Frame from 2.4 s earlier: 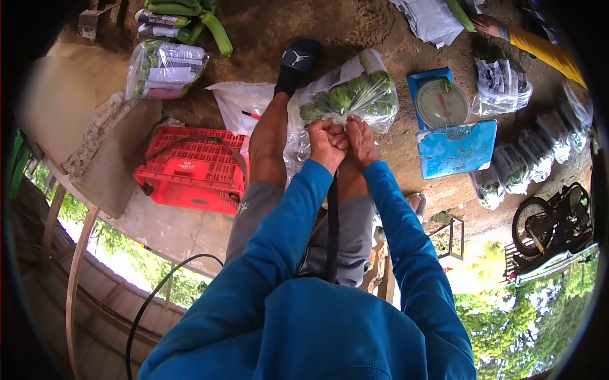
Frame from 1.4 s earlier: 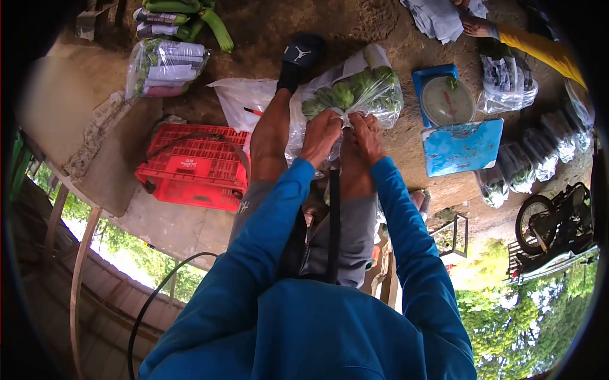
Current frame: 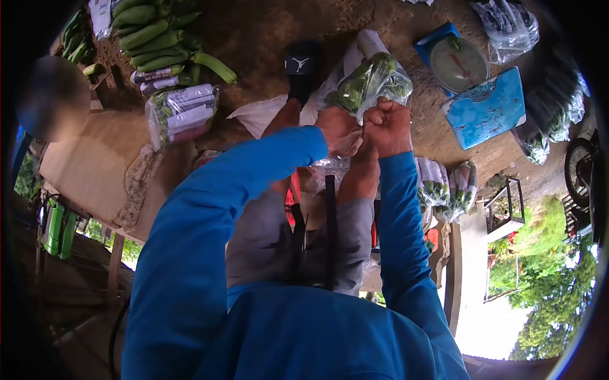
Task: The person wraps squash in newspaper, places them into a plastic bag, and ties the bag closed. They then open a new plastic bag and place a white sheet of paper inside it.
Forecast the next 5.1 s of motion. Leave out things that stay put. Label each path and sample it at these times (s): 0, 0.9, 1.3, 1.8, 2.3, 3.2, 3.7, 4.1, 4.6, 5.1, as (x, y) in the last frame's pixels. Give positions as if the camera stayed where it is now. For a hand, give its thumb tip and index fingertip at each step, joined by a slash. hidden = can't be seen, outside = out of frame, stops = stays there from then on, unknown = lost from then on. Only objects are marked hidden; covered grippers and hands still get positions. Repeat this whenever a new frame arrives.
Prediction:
clear plastic bag of newspaper-wrapped squash: (368, 76) (356, 72) (358, 75) (369, 77) (379, 78) (385, 83) (383, 82) (387, 87) (385, 84) (382, 81)
left hand: (356, 143)/(351, 138) (335, 142)/(327, 139) (317, 135)/(310, 132) (327, 125)/(315, 123) (352, 125)/(338, 117) (360, 115)/(364, 110) (357, 131)/(361, 116) (352, 139)/(360, 116) (350, 140)/(365, 119) (354, 120)/(354, 115)
right hand: (378, 109)/(384, 101) (376, 73)/(378, 72) (366, 84)/(360, 85) (349, 114)/(341, 120) (340, 121)/(348, 111) (368, 119)/(357, 116) (368, 117)/(360, 119) (364, 118)/(365, 114) (362, 122)/(357, 118) (364, 121)/(361, 121)

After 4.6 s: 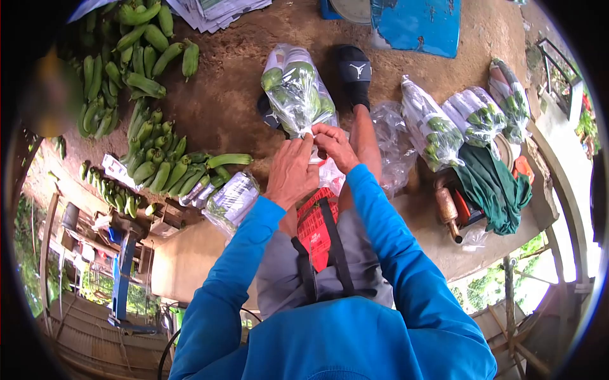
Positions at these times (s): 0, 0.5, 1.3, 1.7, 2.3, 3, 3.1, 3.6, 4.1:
clear plastic bag of newspaper-wrapped squash: (297, 91) (291, 91) (284, 94) (283, 93) (280, 92) (284, 96) (286, 101) (346, 147) (472, 142)
left hand: (308, 162)/(307, 134) (303, 141)/(304, 136) (300, 143)/(297, 139) (299, 138)/(296, 146) (272, 131)/(271, 142) (284, 200)/(282, 202) (281, 212)/(278, 214) (275, 200)/(275, 199) (312, 199)/(309, 200)
right hand: (314, 135)/(310, 135) (314, 133)/(313, 135) (309, 131)/(307, 136) (311, 136)/(309, 134) (318, 122)/(325, 123) (287, 134)/(303, 130) (292, 138)/(303, 134) (355, 174)/(360, 176) (462, 159)/(456, 152)

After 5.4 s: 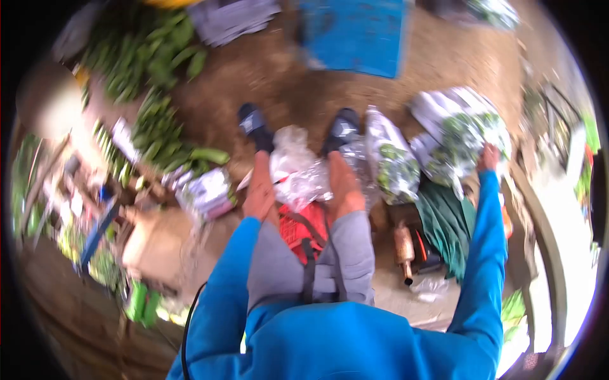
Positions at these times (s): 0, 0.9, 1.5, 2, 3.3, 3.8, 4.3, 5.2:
clear plastic bag of squash in white and pink newspaper: (206, 195) (206, 195) (204, 201) (207, 198) (220, 163) (375, 61) (317, 10) (318, 27)
left hand: (272, 187)/(268, 188) (198, 233)/(204, 234) (195, 226)/(203, 224) (197, 222)/(200, 220) (186, 227)/(186, 234) (306, 135)/(299, 165) (245, 55)/(242, 80) (338, 59)/(358, 76)
right hand: (482, 148)/(484, 140) (324, 146)/(334, 148) (174, 199)/(177, 188) (182, 186)/(182, 187) (199, 160)/(210, 169) outside outside outside

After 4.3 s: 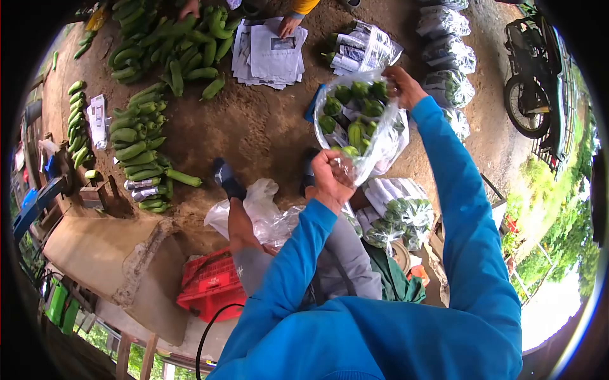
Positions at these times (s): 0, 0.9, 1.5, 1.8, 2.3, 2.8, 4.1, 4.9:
clear plastic bag of squash in white and pink newspaper: (362, 123) (340, 124) (351, 119) (347, 117) (334, 116) (324, 116) (366, 126) (358, 122)
left hand: (336, 148)/(329, 163) (353, 156)/(357, 169) (283, 161)/(292, 161) (261, 176)/(267, 179) (250, 174)/(258, 178) (247, 176)/(252, 181) (302, 129)/(300, 129) (311, 90)/(297, 85)
right hand: (386, 77)/(382, 73) (330, 78)/(334, 84) (364, 82)/(353, 75) (346, 77)/(353, 75) (333, 72)/(358, 76) (330, 105)/(359, 115) (343, 133)/(339, 131) (344, 128)/(343, 131)

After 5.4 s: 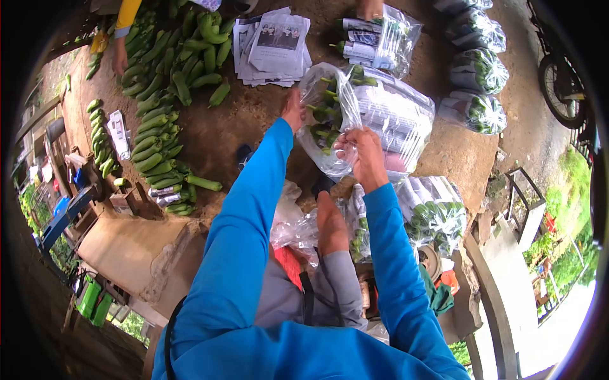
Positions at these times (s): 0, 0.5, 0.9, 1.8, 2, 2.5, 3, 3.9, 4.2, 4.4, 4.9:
clear plastic bag of squash in white and pink newspaper: (369, 121) (377, 137) (406, 167) (237, 199) (236, 196) (243, 188) (247, 183) (234, 183) (242, 181) (242, 181) (249, 180)
left hand: (297, 86)/(301, 96) (315, 101)/(310, 119) (362, 130)/(340, 157) (203, 216)/(200, 229) (204, 207)/(200, 220) (216, 203)/(215, 214) (230, 198)/(234, 208) (230, 206)/(238, 205) (232, 213)/(236, 208) (238, 214)/(241, 212) (260, 252)/(263, 240)
right hand: (351, 131)/(347, 129) (411, 146)/(404, 159) (451, 184)/(452, 193) (261, 202)/(263, 206) (255, 199)/(261, 198) (257, 200)/(263, 199) (254, 194)/(261, 199) (223, 199)/(233, 197) (235, 202)/(243, 199) (226, 202)/(237, 195) (230, 200)/(236, 195)

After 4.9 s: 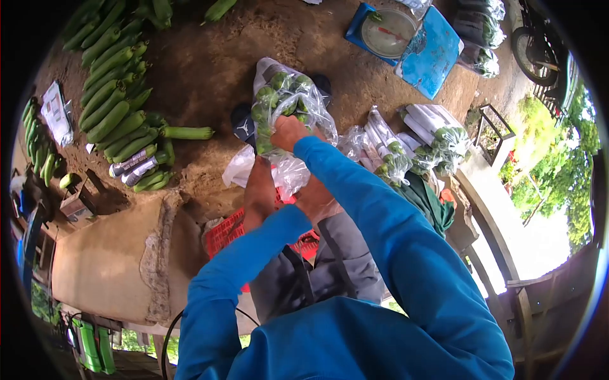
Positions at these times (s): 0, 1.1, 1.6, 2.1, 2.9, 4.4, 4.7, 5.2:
clear plastic bag of squash in white and pink newspaper: (290, 104) (283, 100) (285, 101) (289, 98) (292, 101) (272, 105) stops
left hand: (348, 191)/(347, 174) (275, 139)/(276, 144) (276, 141)/(271, 141) (300, 149)/(300, 141) (286, 119)/(280, 116) (285, 150)/(288, 144) (278, 146)/(280, 142) (274, 150)/(275, 144)
right hand: (273, 133)/(277, 125) (280, 138)/(291, 137) (290, 143)/(297, 135) (295, 141)/(297, 132) (293, 138)/(296, 123) (288, 129)/(287, 131) (292, 129)/(286, 132) (307, 121)/(305, 117)

